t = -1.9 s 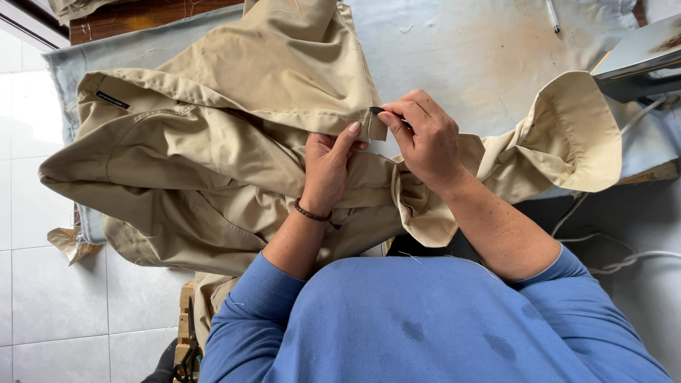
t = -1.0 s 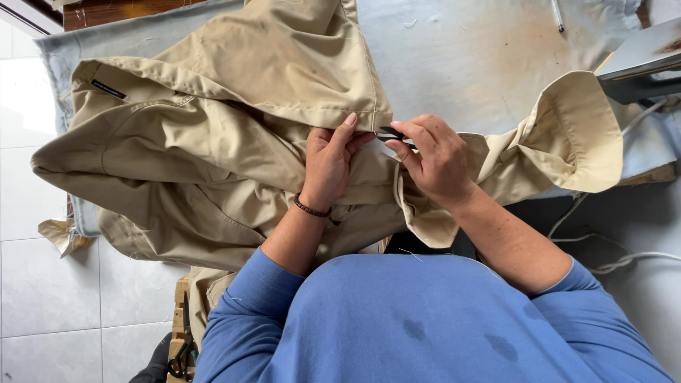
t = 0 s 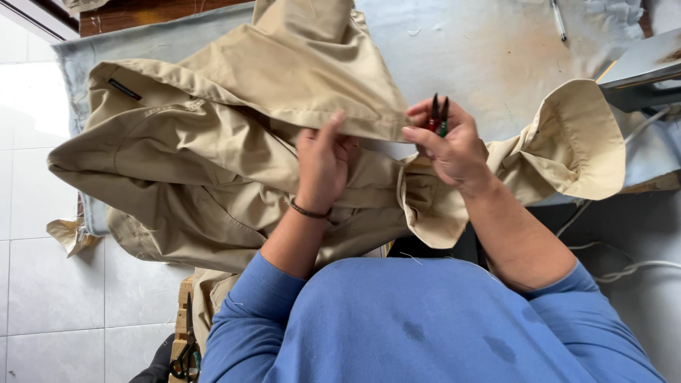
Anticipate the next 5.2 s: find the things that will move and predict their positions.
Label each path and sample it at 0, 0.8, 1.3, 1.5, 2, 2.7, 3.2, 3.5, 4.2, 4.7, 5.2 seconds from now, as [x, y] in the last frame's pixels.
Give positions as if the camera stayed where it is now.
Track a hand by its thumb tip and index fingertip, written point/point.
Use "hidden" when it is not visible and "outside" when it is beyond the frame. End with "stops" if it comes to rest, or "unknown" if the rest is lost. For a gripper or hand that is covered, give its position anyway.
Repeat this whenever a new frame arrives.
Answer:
khaki work shirt: [298, 144] [343, 154] [339, 156] [334, 157] [346, 154] [363, 141] [369, 142] [350, 142] [299, 148] [278, 156] [329, 164]
small black thread snips: [438, 119] [580, 127] [459, 77] [428, 77] [449, 53] [463, 108] [566, 135] [543, 109] [499, 68] [472, 91] [444, 117]
left hand: [337, 109]/[336, 112] [250, 264]/[249, 256] [221, 311]/[211, 330] [215, 339]/[226, 329] [306, 193]/[281, 147] [308, 185]/[293, 140] [221, 223]/[156, 193] [169, 231]/[149, 185] [175, 185]/[131, 140] [111, 195]/[119, 202] [317, 170]/[306, 156]
right hand: [406, 129]/[416, 111] [557, 123]/[552, 117] [440, 78]/[437, 75] [405, 90]/[404, 77] [422, 65]/[429, 66] [444, 105]/[446, 110] [536, 130]/[538, 126] [517, 122]/[517, 105] [461, 73]/[458, 68] [470, 67]/[451, 65] [412, 114]/[409, 104]

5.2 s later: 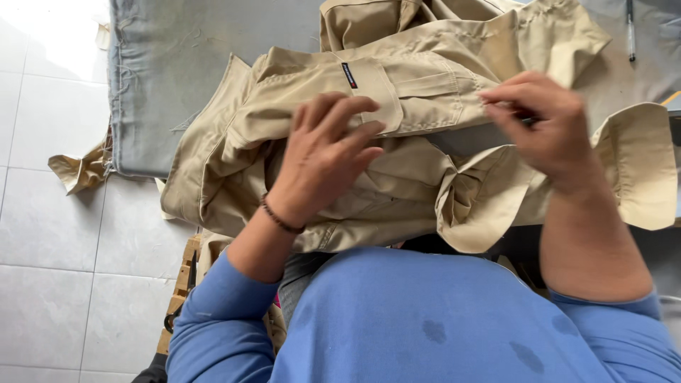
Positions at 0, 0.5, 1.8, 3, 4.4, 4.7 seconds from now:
khaki work shirt: [388, 144] [399, 142] [395, 120] [421, 149] [410, 119] [425, 130]
small black thread snips: [521, 115] [469, 122] [385, 136] [453, 137] [435, 181] [473, 166]
left hand: [380, 147]/[376, 129] [391, 126]/[380, 130] [385, 115]/[368, 119] [423, 117]/[411, 118] [410, 185]/[418, 156] [409, 199]/[422, 157]
right hand: [487, 107]/[487, 96] [442, 123]/[441, 99] [389, 132]/[394, 130] [440, 134]/[443, 128] [427, 181]/[435, 175] [452, 170]/[453, 175]

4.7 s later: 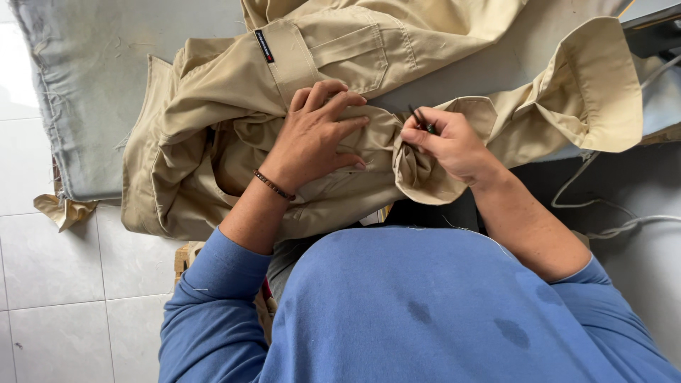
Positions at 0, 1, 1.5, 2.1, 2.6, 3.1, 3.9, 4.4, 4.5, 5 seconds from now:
khaki work shirt: [362, 96] [344, 104] [335, 92] [350, 121] [331, 108] [335, 108] [344, 115] [350, 118] stops
small black thread snips: [422, 123] [585, 123] [453, 62] [531, 82] [366, 139] [366, 136] [380, 166] [393, 158] [394, 152] [394, 146]
left hand: [361, 170]/[364, 124] [326, 106]/[316, 81] [332, 159]/[345, 129] [246, 207]/[255, 192] [298, 141]/[295, 132] [308, 144]/[306, 143] [310, 178]/[301, 189] [319, 184]/[315, 182] [296, 177]/[302, 172] [323, 183]/[286, 158]
right hand: [402, 132]/[405, 136] [557, 121]/[560, 127] [443, 68]/[429, 35] [529, 84]/[500, 75] [344, 147]/[335, 124] [343, 136]/[337, 123] [351, 176]/[347, 158] [382, 135]/[371, 133] [389, 126]/[375, 126] [380, 131]/[370, 121]

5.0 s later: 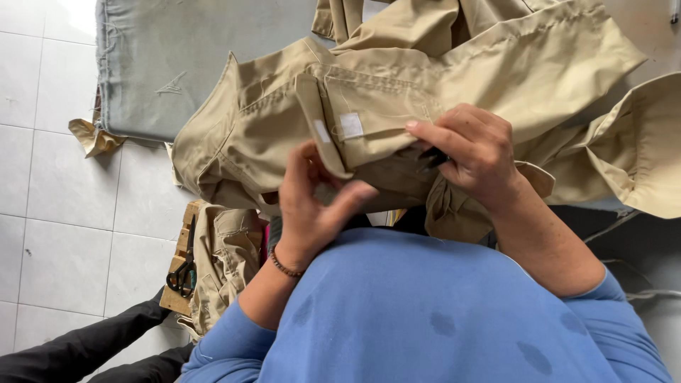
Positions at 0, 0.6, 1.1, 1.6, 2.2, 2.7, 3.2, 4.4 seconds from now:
khaki work shirt: [399, 117] [397, 114] [396, 121] [386, 114] [390, 111] [385, 107] [379, 104] [378, 101]
small black thread snips: [431, 157] [433, 138] [363, 195] [399, 154] [391, 160] [372, 138] stops
left hand: [351, 177]/[321, 143] [334, 186]/[341, 145] [337, 164]/[325, 134] [316, 149]/[327, 133] [345, 139]/[337, 139] [335, 133]/[327, 139] [333, 132]/[328, 138] [344, 145]/[328, 140]
right hand: [421, 139]/[413, 126] [419, 135]/[411, 120] [345, 193]/[337, 170] [370, 145]/[369, 139] [365, 154]/[364, 149] [368, 139]/[371, 125] [359, 138]/[366, 131] [350, 141]/[357, 123]

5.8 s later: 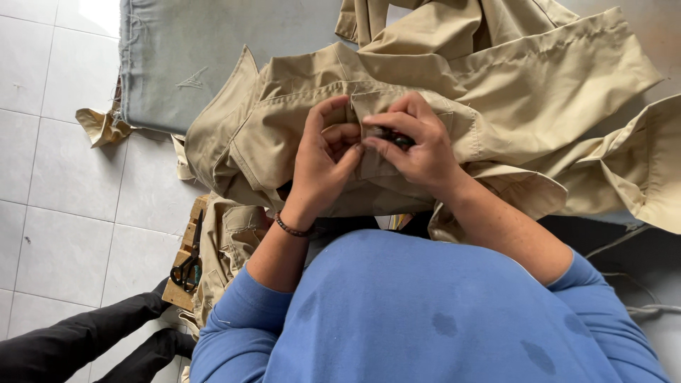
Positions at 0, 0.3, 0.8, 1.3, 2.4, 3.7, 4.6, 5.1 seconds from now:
khaki work shirt: [420, 90] [414, 95] [417, 100] [420, 105] [417, 106] [423, 82] [424, 76] [426, 82]
small black thread snips: [396, 137] [405, 134] [421, 138] [391, 136] [377, 136] [386, 104] [388, 103] [381, 119]
left hand: [361, 147]/[343, 99] [363, 145]/[361, 116] [377, 132]/[380, 128] [372, 128]/[367, 131] [362, 126]/[358, 131] [343, 97]/[332, 90] [335, 105]/[333, 104] [342, 111]/[337, 118]
right hand: [365, 140]/[371, 118] [380, 125]/[382, 125] [387, 133]/[393, 130] [389, 139]/[391, 125] [384, 138]/[384, 132] [375, 97]/[376, 89] [376, 101]/[379, 87] [371, 119]/[375, 105]

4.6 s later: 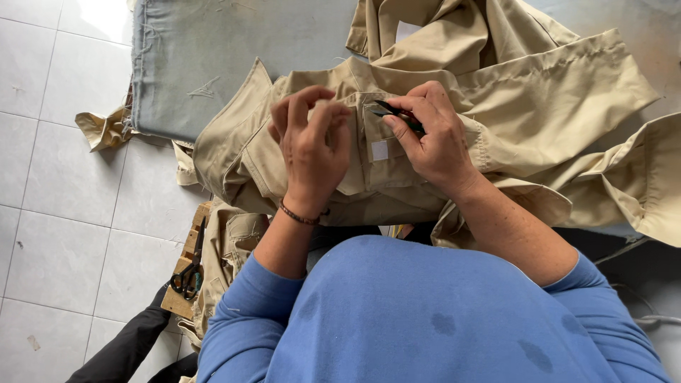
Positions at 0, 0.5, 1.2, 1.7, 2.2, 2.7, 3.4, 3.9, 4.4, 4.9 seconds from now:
khaki work shirt: [436, 90] [438, 96] [431, 105] [414, 101] [414, 104] [421, 99] [424, 97] [424, 96] [429, 96] [436, 94]
small black thread snips: [400, 115] [393, 130] [389, 147] [406, 123] [403, 126] [375, 116] [373, 117] [373, 114] [381, 114] [389, 113]
left hand: [348, 116]/[346, 115] [355, 122]/[349, 129] [287, 115]/[292, 120] [351, 116]/[342, 109] [330, 101]/[328, 100] [343, 118]/[333, 97] [340, 122]/[328, 100] [340, 122]/[329, 101] [339, 118]/[342, 113] [342, 108]/[335, 116]
right hand: [388, 113]/[392, 100] [383, 131]/[387, 117] [381, 143]/[381, 135] [390, 123]/[393, 110] [389, 128]/[392, 112] [375, 119]/[376, 102] [370, 121]/[373, 105] [369, 118]/[370, 102] [376, 115]/[376, 99] [382, 114]/[385, 96]

